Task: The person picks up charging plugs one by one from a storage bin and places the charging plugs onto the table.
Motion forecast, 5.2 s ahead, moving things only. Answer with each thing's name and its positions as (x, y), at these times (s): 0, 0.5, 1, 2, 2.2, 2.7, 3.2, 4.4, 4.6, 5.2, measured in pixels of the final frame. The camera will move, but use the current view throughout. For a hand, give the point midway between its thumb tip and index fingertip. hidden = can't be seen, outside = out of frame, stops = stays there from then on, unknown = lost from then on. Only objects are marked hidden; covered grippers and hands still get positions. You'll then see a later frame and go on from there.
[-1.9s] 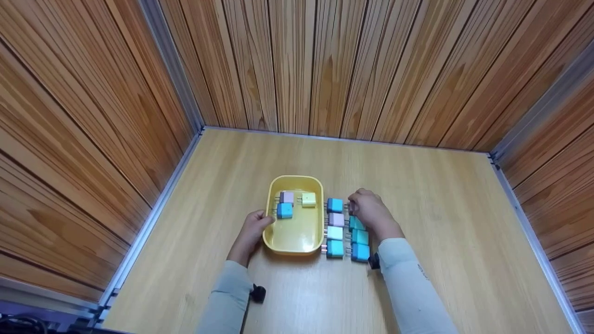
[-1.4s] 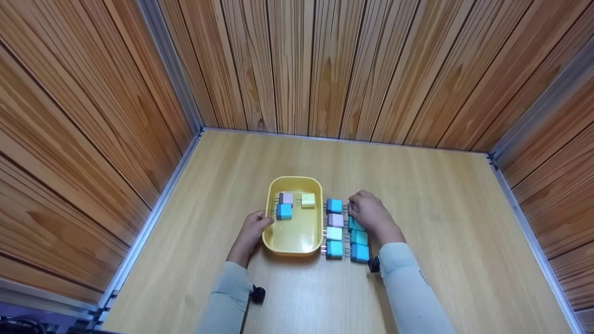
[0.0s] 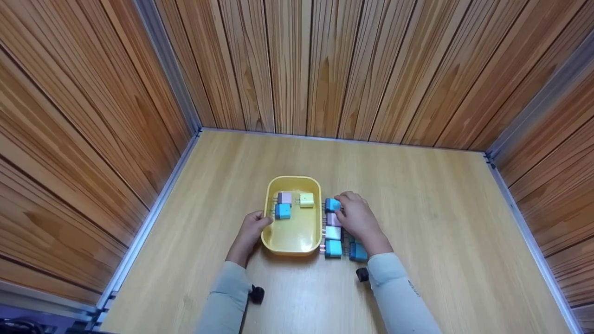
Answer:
right hand: (339, 204) (327, 203) (311, 206) (293, 210) stops

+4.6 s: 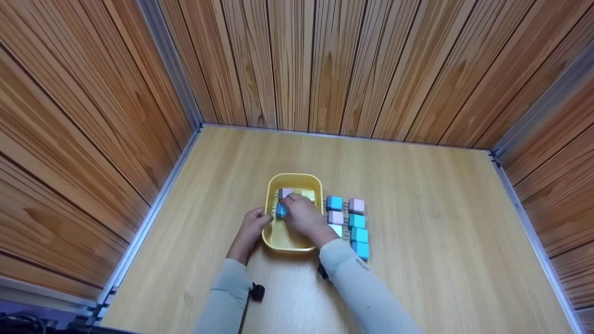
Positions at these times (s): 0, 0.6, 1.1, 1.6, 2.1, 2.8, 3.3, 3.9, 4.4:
blue charging plug: (282, 211) (286, 208) (292, 210) (298, 213) (301, 215) (310, 214) (317, 212) (327, 209) (338, 206)
right hand: (288, 208) (291, 208) (296, 208) (302, 213) (304, 215) (313, 213) (320, 211) (331, 207) (342, 206)

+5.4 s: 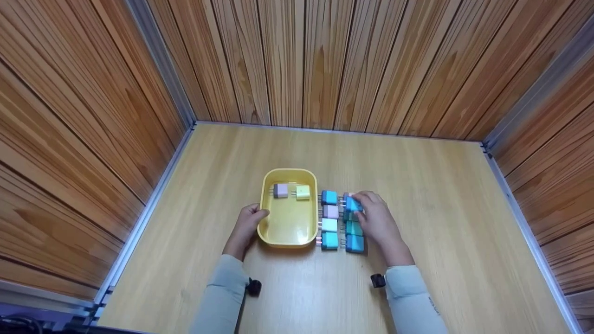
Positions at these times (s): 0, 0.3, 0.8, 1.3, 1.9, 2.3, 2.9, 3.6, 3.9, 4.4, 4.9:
blue charging plug: (353, 204) (358, 205) (366, 209) (372, 213) stops
right hand: (358, 203) (362, 203) (371, 208) (378, 211) (379, 214) (379, 215) (379, 216) (379, 215) (376, 210) (356, 198) (329, 191)

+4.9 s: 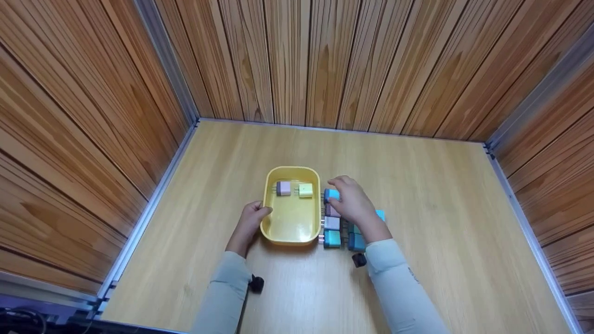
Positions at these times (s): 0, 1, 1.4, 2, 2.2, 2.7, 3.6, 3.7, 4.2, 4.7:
pale yellow charging plug: (305, 190) (305, 190) hidden hidden hidden hidden (299, 193) (300, 194) (304, 200) (304, 205)
right hand: (332, 190) (306, 191) (300, 187) (302, 187) (303, 189) (305, 191) (303, 192) (304, 194) (305, 199) (305, 202)

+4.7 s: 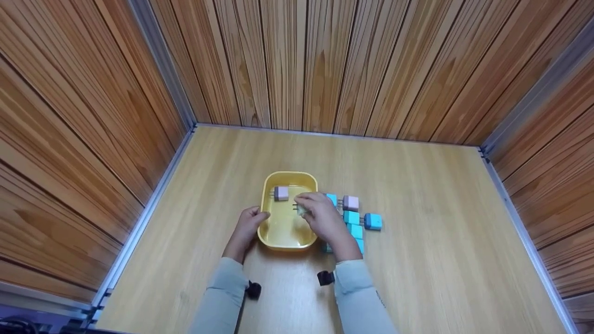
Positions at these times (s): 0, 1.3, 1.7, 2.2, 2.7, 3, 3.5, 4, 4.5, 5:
pale yellow charging plug: (302, 210) (324, 219) (332, 220) (345, 224) (351, 225) (356, 227) (362, 228) (366, 231) (369, 234) (371, 236)
right hand: (303, 207) (325, 216) (333, 217) (344, 220) (354, 221) (357, 223) (364, 224) (369, 228) (373, 230) (374, 232)

